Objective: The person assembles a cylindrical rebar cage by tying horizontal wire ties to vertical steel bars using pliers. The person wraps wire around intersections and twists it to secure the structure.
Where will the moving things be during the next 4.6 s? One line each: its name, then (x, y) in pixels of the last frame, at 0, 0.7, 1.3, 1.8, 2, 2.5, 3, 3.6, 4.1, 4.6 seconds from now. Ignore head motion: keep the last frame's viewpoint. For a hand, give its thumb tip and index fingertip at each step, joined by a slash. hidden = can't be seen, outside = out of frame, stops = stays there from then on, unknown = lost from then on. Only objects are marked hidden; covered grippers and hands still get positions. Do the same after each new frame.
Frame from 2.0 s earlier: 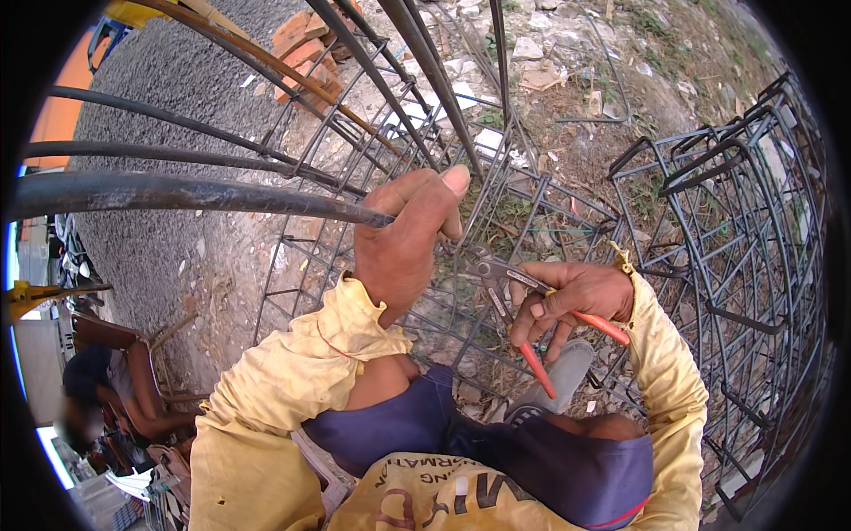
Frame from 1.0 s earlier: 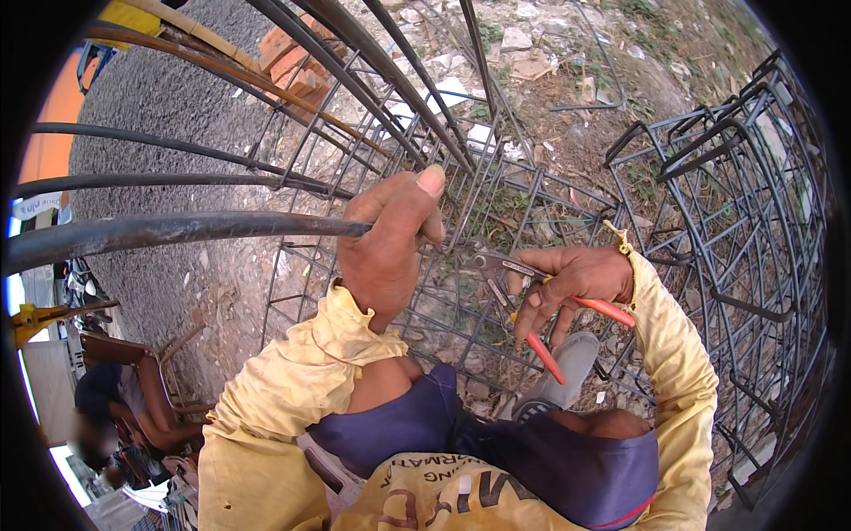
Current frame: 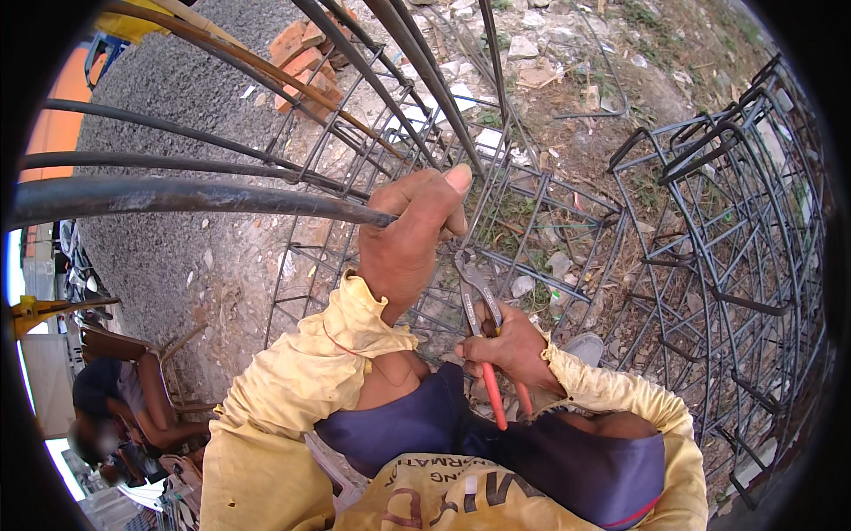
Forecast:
pliers with red and yellow handles: (487, 325) (525, 300) (530, 292) (539, 273) (535, 276) (535, 282) (523, 303) (529, 285) (517, 304) (527, 293)
left hand: (459, 179)/(457, 216) (387, 263)/(428, 270) (371, 229)/(442, 222) (387, 209)/(438, 223) (398, 203)/(438, 221) (408, 198)/(442, 219) stops
right hand: (460, 352)/(477, 332) (537, 340)/(533, 294) (548, 334)/(540, 287) (564, 302)/(565, 246) (559, 312)/(566, 260) (547, 313)/(558, 294) (539, 308)/(534, 333) (542, 313)/(555, 290) (531, 326)/(515, 327) (535, 304)/(524, 310)

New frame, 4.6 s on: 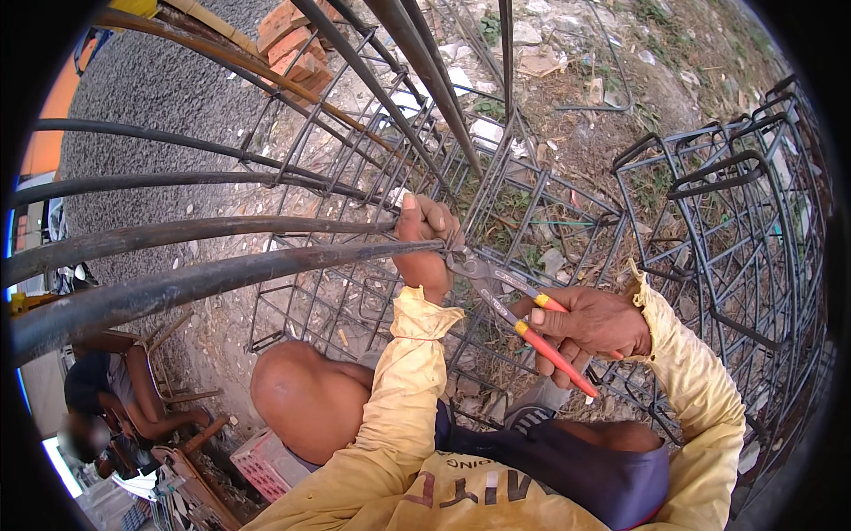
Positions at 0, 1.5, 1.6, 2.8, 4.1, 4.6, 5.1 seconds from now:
pliers with red and yellow handles: (524, 307) (505, 320) (511, 323) (500, 319) (518, 296) (520, 285) (509, 311)
left hand: (401, 198)/(433, 223) (408, 196)/(434, 225) (410, 195)/(436, 224) (399, 201)/(427, 228) (526, 333)/(518, 315) (534, 404)/(518, 400) (563, 404)/(557, 400)
right hand: (533, 322)/(520, 321) (519, 362)/(517, 363) (523, 366)/(517, 365) (507, 378)/(514, 364) (541, 317)/(532, 316) (535, 303)/(530, 295) (521, 354)/(521, 354)

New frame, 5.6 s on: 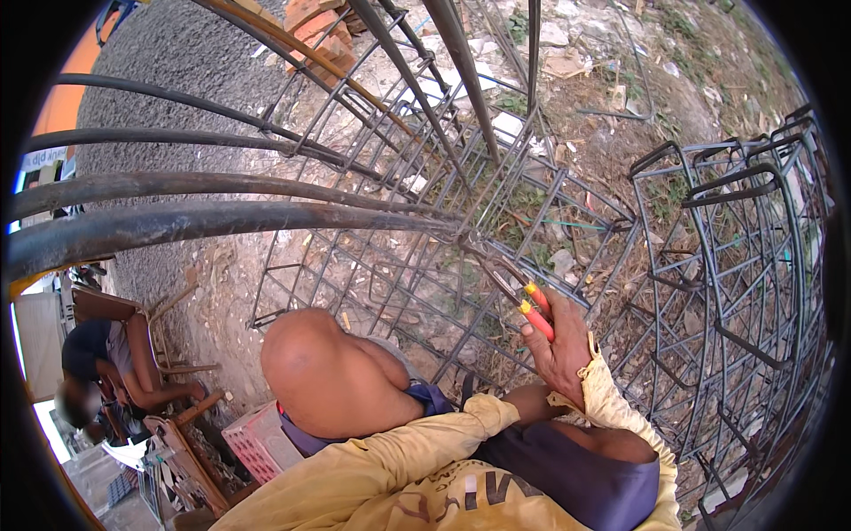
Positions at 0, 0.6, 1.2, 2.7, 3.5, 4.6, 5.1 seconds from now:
pliers with red and yellow handles: (521, 292) (509, 311) (519, 307) (546, 280) (533, 311) (605, 327) (628, 296)
left hand: (568, 411)/(568, 399) (533, 413)/(525, 397) (443, 278)/(437, 261) (434, 222)/(453, 220) (468, 291)/(474, 268) (453, 265)/(455, 291) (503, 235)/(510, 261)
right hand: (524, 332)/(543, 295) (525, 359)/(508, 367) (526, 351)/(500, 337) (575, 320)/(556, 291) (583, 338)/(558, 309) (632, 368)/(630, 357) (643, 359)/(643, 347)

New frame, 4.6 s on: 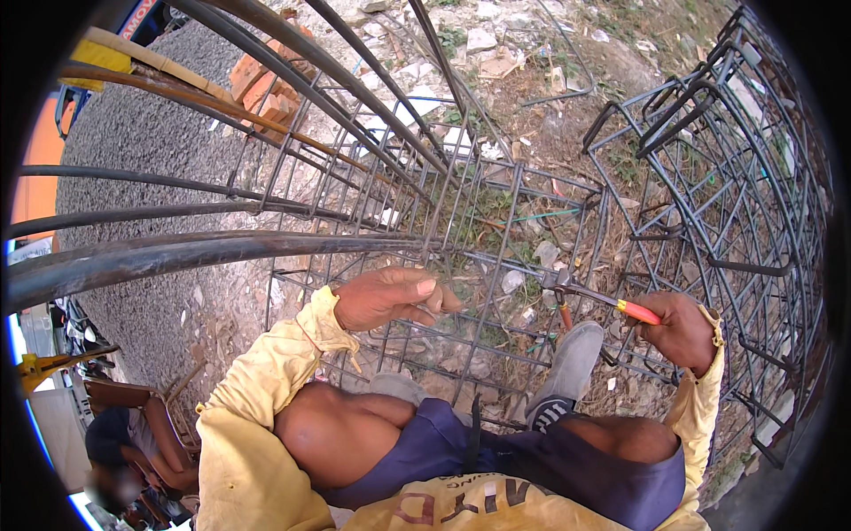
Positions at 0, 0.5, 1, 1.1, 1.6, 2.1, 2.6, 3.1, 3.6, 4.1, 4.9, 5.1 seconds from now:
pliers with red and yellow handles: (598, 300) (611, 262) (589, 326) (588, 322) (597, 197) (621, 272) (737, 319) (575, 162) (549, 191) stops
left hand: (428, 282)/(439, 306) (469, 241)/(485, 265) (430, 278)/(434, 312) (404, 264)/(410, 301) (463, 267)/(458, 292) (396, 304)/(395, 322) (407, 319)/(412, 318) (394, 308)/(402, 338) (484, 344)/(492, 322) (395, 296)/(378, 250) (411, 256)/(422, 242) (413, 255)/(424, 242)
right hand: (636, 330)/(631, 320) (644, 318)/(640, 306) (641, 328)/(629, 324) (639, 326)/(627, 322) (640, 254)/(634, 240) (658, 292)/(649, 269) (736, 313)/(740, 259) (553, 153)/(567, 147) (453, 295)/(448, 282) (472, 228)/(467, 219) (449, 244)/(450, 260) (436, 279)/(440, 301)

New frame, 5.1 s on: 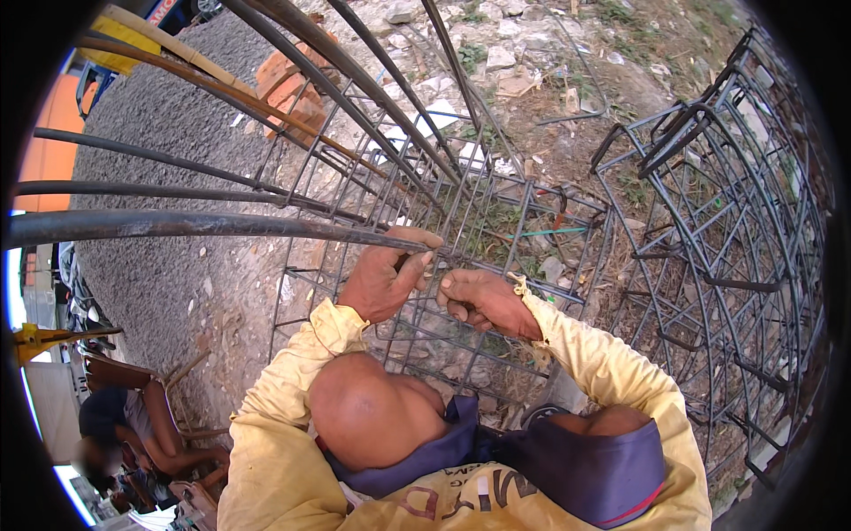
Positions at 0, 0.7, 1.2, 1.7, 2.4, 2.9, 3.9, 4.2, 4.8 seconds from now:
pliers with red and yellow handles: (557, 207) (557, 207) (550, 208) (573, 247) (491, 307) (491, 309) (482, 322) (487, 314) (479, 325)
left hand: (425, 258)/(436, 246) (401, 288)/(423, 290) (437, 264)/(467, 262) (453, 277)/(449, 293) (447, 275)/(455, 289) (451, 277)/(458, 290) (456, 279)/(456, 298) (455, 277)/(453, 302) (466, 279)/(463, 307)
right hand: (445, 282)/(447, 303) (545, 245)/(549, 244) (559, 203)/(558, 203) (587, 241)/(575, 228) (491, 326)/(482, 307) (488, 336)/(498, 320) (473, 343)/(483, 358) (482, 337)/(488, 346) (486, 353)/(496, 373)

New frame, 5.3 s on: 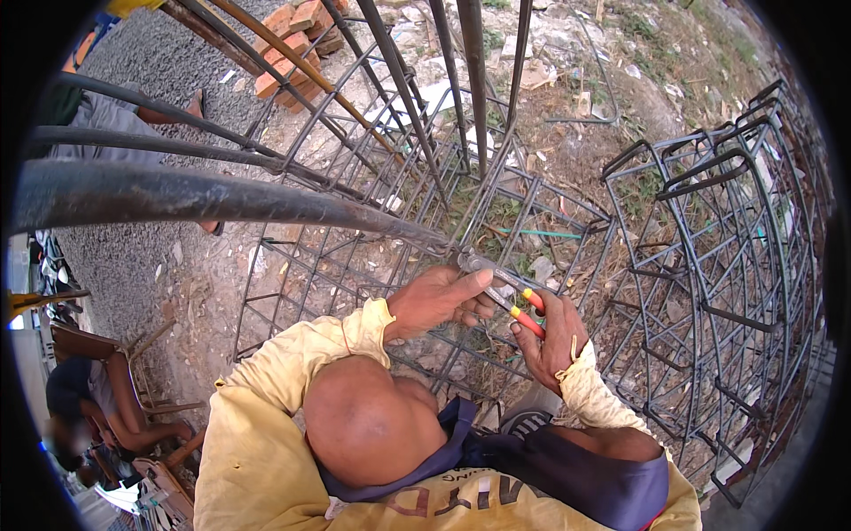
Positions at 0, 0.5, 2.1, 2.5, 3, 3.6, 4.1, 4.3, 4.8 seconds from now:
pliers with red and yellow handles: (515, 299) (511, 305) (507, 296) (489, 313) (480, 323) (499, 292) stops
left hand: (485, 277)/(492, 299) (470, 353)/(464, 361) (423, 348)/(426, 338) (429, 354)/(432, 348) (431, 360)/(434, 354) (450, 370)/(451, 373) (426, 344)/(452, 333) (424, 333)/(441, 310) (401, 259)/(401, 258)
right hand: (519, 331)/(540, 293) (513, 339)/(526, 315) (504, 327)/(517, 308) (480, 341)/(491, 353) (489, 368)/(472, 379) (502, 321)/(519, 281) (501, 313)/(517, 282) stops

